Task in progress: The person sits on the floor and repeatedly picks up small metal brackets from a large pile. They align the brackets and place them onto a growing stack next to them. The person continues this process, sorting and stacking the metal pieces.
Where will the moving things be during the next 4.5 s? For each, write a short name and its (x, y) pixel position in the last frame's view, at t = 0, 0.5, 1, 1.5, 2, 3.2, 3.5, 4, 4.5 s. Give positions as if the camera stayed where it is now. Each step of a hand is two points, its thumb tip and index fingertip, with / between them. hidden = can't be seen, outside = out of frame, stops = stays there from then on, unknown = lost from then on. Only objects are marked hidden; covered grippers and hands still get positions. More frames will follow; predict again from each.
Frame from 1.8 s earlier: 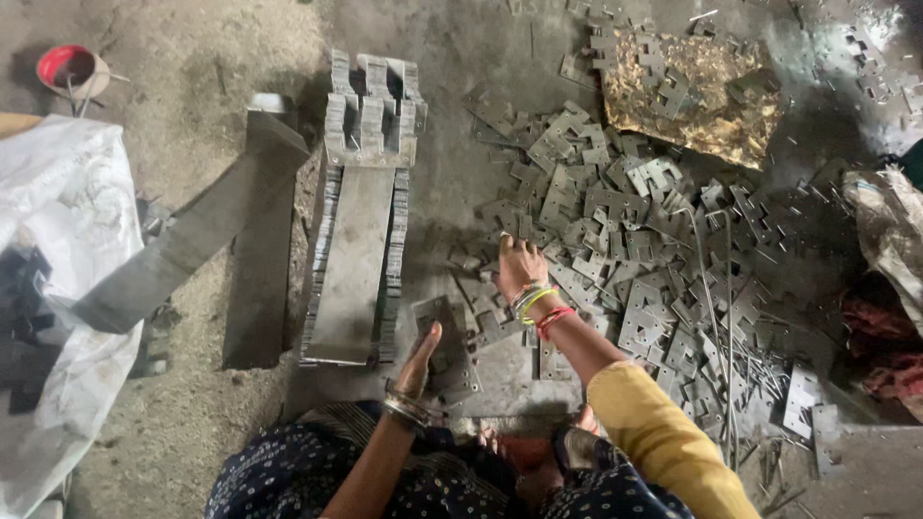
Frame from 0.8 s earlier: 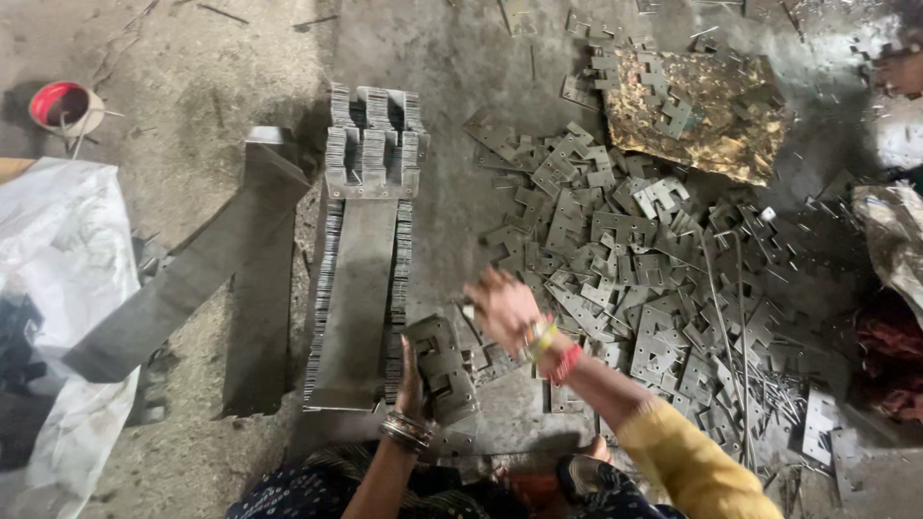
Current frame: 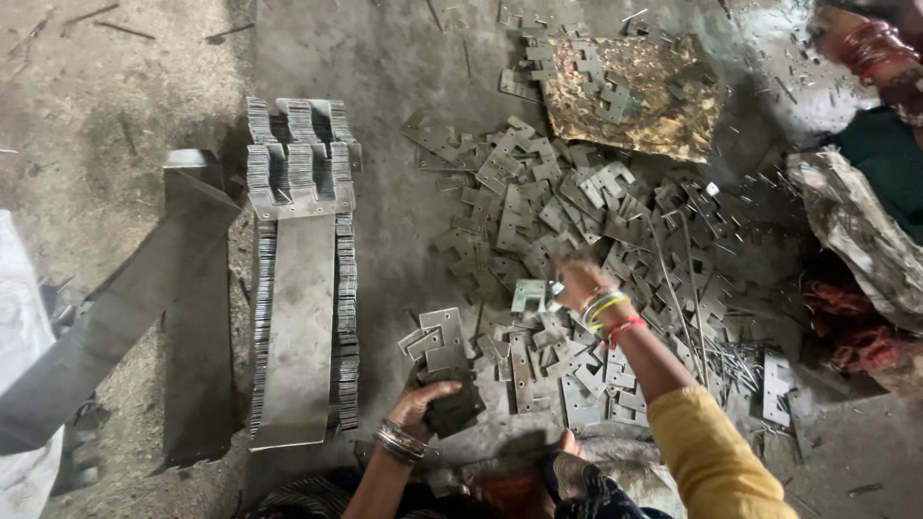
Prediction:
bunch of metal brackets: (444, 372) (449, 371) (452, 380) (440, 385) (440, 387) (437, 399) (439, 390) (436, 403) (436, 398)
notched metal bracket: hidden hidden hidden (549, 323) (509, 328) hidden hidden hidden hidden
notched metal bracket: hidden hidden hidden (575, 284) (575, 284) (577, 281) (548, 311) hidden hidden
left hand: (449, 389)/(443, 362) (421, 355)/(431, 355) (427, 363)/(437, 353) (405, 359)/(407, 343) (417, 367)/(447, 369) (424, 389)/(439, 387) (430, 388)/(442, 379) (413, 386)/(440, 387) (414, 387)/(428, 377)
right hand: (560, 293)/(554, 257) (582, 293)/(590, 280) (569, 297)/(577, 294) (548, 327)/(563, 297) (518, 346)/(525, 318) (563, 305)/(587, 290) (556, 324)/(560, 304) (569, 299)/(549, 271) (555, 277)/(533, 248)

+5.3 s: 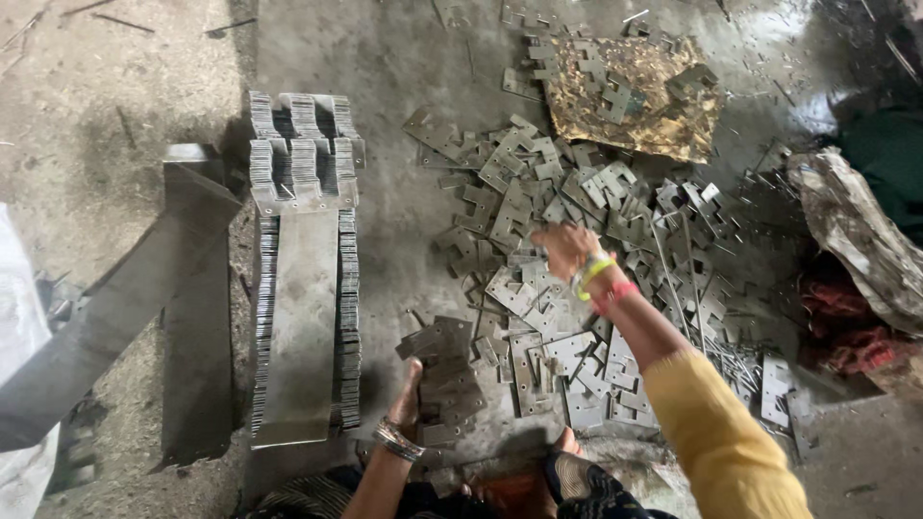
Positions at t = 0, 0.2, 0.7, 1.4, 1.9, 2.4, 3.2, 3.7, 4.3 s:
bunch of metal brackets: (443, 378) (444, 364) (443, 362) (441, 361) (442, 347) (439, 356) (436, 368) (429, 367) (380, 243)
notched metal bracket: (433, 133) (433, 133) (433, 133) (433, 133) (433, 133) (452, 162) hidden hidden hidden
left hand: (412, 359)/(450, 358) (413, 338)/(450, 340) (415, 341)/(443, 335) (417, 377)/(441, 351) (426, 341)/(447, 330) (425, 360)/(435, 346) (416, 353)/(436, 349) (420, 347)/(433, 326) (368, 277)/(379, 216)
right hand: (548, 253)/(535, 241) (535, 297)/(519, 288) (543, 215)/(514, 202) (530, 166)/(510, 147) (478, 207)/(483, 194) (478, 181)/(470, 164) (465, 229)/(454, 201) (440, 353)/(415, 343) (391, 275)/(393, 225)

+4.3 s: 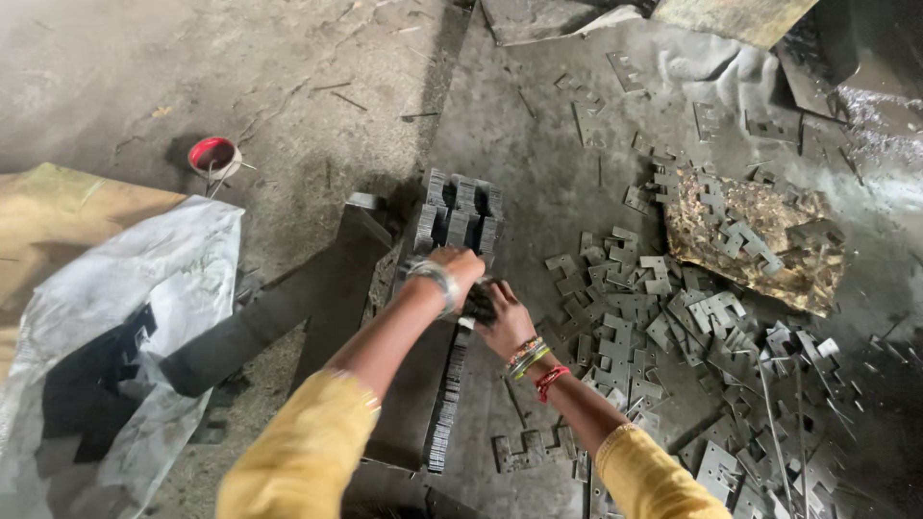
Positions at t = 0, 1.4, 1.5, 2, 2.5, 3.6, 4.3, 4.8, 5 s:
bunch of metal brackets: (470, 293) (443, 255) hidden hidden hidden hidden hidden hidden hidden
second bunch of metal brackets: hidden hidden hidden hidden hidden hidden hidden (517, 341) (544, 388)
long hooked metal rod: (772, 440) (772, 440) (772, 440) (784, 423) (780, 388) (703, 437) (818, 505) (858, 508) (858, 508)
left hand: (455, 319)/(474, 270) (458, 186)/(407, 157) (475, 223)/(451, 202) (529, 499)/(525, 474) (535, 495)/(531, 479) (544, 497)/(534, 480) (534, 433)/(516, 422) (522, 339)/(509, 329) (550, 378)/(534, 363)
right hand: (474, 322)/(485, 279) (496, 250)/(512, 229) (561, 289)/(570, 270) outside (709, 381)/(716, 389) (685, 467)/(685, 441) outside/(781, 497) (613, 448)/(610, 422) (604, 444)/(613, 424)

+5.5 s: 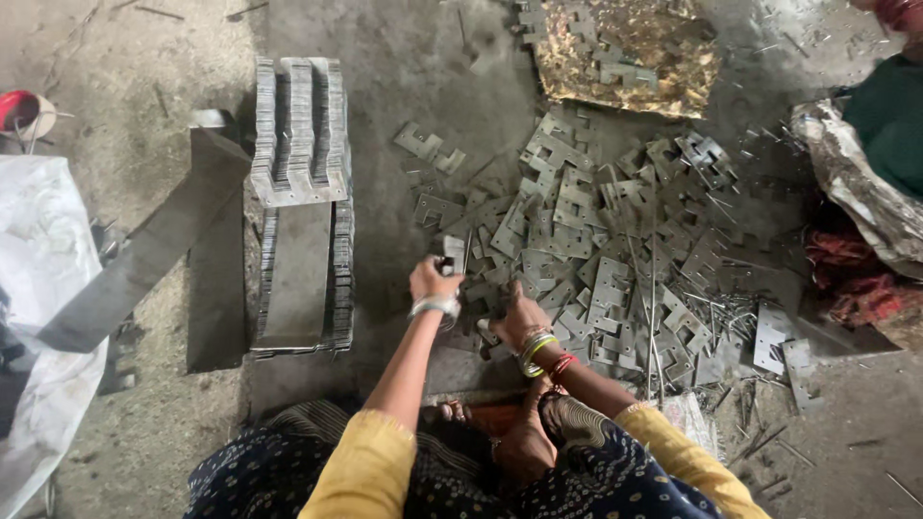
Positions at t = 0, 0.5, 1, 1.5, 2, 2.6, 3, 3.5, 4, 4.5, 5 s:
second bunch of metal brackets: (451, 267) (425, 315) (432, 328) (466, 320) (459, 329) (460, 322) (453, 330) (447, 328) (455, 337) (443, 349) (445, 350)
notched metal bracket: hidden hidden hidden hidden hidden hidden (513, 238) (513, 238) (513, 238) (511, 239) (486, 270)
left hand: (462, 274)/(440, 259) (423, 305)/(405, 297) (429, 303)/(430, 301) (452, 290)/(446, 296) (439, 296)/(441, 293) (443, 312)/(430, 290) (415, 302)/(446, 298) (421, 306)/(431, 307) (418, 316)/(421, 308) (399, 324)/(412, 311) (402, 320)/(415, 315)
right hand: (484, 324)/(513, 287) (489, 312)/(510, 274) (543, 273)/(532, 242) (546, 278)/(540, 253) (556, 235)/(581, 226) (561, 273)/(559, 242) (579, 268)/(568, 242) (589, 282)/(555, 259) (545, 282)/(537, 260) (541, 261)/(548, 226) (499, 286)/(504, 268)

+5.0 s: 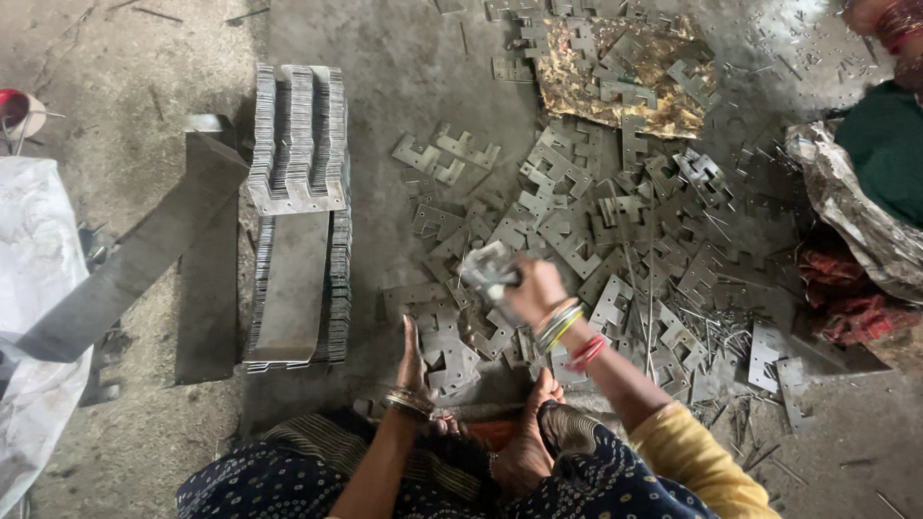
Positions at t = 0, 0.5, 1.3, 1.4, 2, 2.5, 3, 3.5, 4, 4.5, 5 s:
second bunch of metal brackets: (444, 352) (428, 334) (428, 358) (427, 359) (426, 352) (423, 360) (432, 353) (433, 362) (428, 357) (425, 362) (433, 363)
left hand: (402, 321)/(414, 316) (376, 327)/(401, 325) (385, 324)/(432, 322) (392, 327)/(432, 327) (411, 334)/(430, 332) (411, 335)/(431, 339) (416, 343)/(424, 338) (417, 350)/(433, 343) (411, 339)/(435, 340) (414, 357)/(433, 352) (404, 325)/(428, 325)
right hand: (501, 290)/(507, 272) (479, 266)/(474, 239) (524, 271)/(502, 242) (526, 269)/(508, 243) (519, 319)/(496, 308) (501, 285)/(507, 257) (499, 298)/(504, 255) (493, 261)/(471, 230) (485, 292)/(462, 275) (475, 221)/(467, 198) (502, 284)/(467, 260)

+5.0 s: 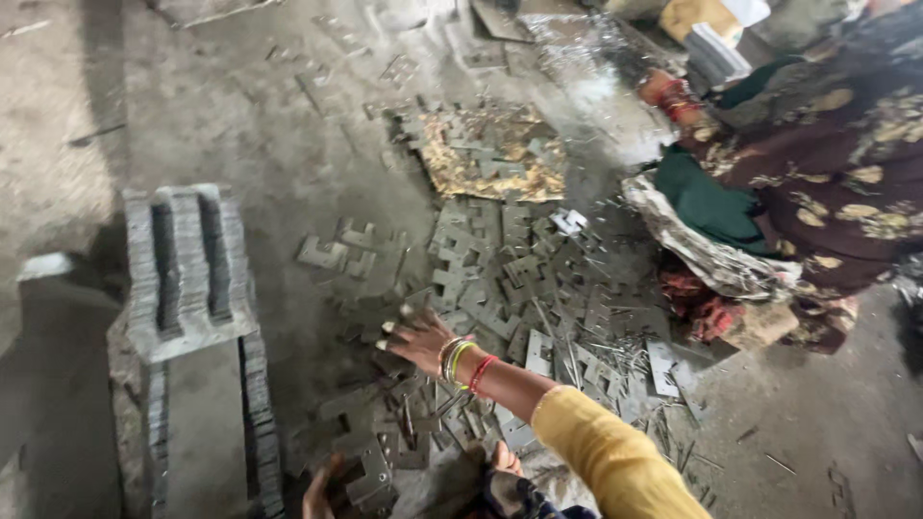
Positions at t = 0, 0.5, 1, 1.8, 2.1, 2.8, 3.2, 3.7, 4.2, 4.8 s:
second bunch of metal brackets: (361, 464) (371, 450) (374, 432) (368, 446) (366, 446) (361, 435) (365, 436) (359, 433) (351, 431) (255, 342)
notched metal bracket: hidden hidden hidden (399, 299) (387, 336) (380, 361) (389, 348) outside hidden hidden
left hand: (318, 433)/(344, 423) (334, 452)/(354, 432) (348, 440)/(368, 431) (344, 446)/(364, 437) (342, 447)/(363, 437) (350, 440)/(367, 429) (357, 435)/(374, 420) (360, 438)/(374, 430) (339, 432)/(350, 418) (249, 373)/(249, 338)
right hand: (419, 359)/(378, 344) (435, 331)/(430, 308) (393, 394)/(390, 361) (388, 327)/(389, 283) (395, 339)/(394, 314) (399, 357)/(387, 344) (409, 340)/(397, 329) (328, 298)/(329, 266) (379, 327)/(369, 304) (276, 374)/(281, 295)

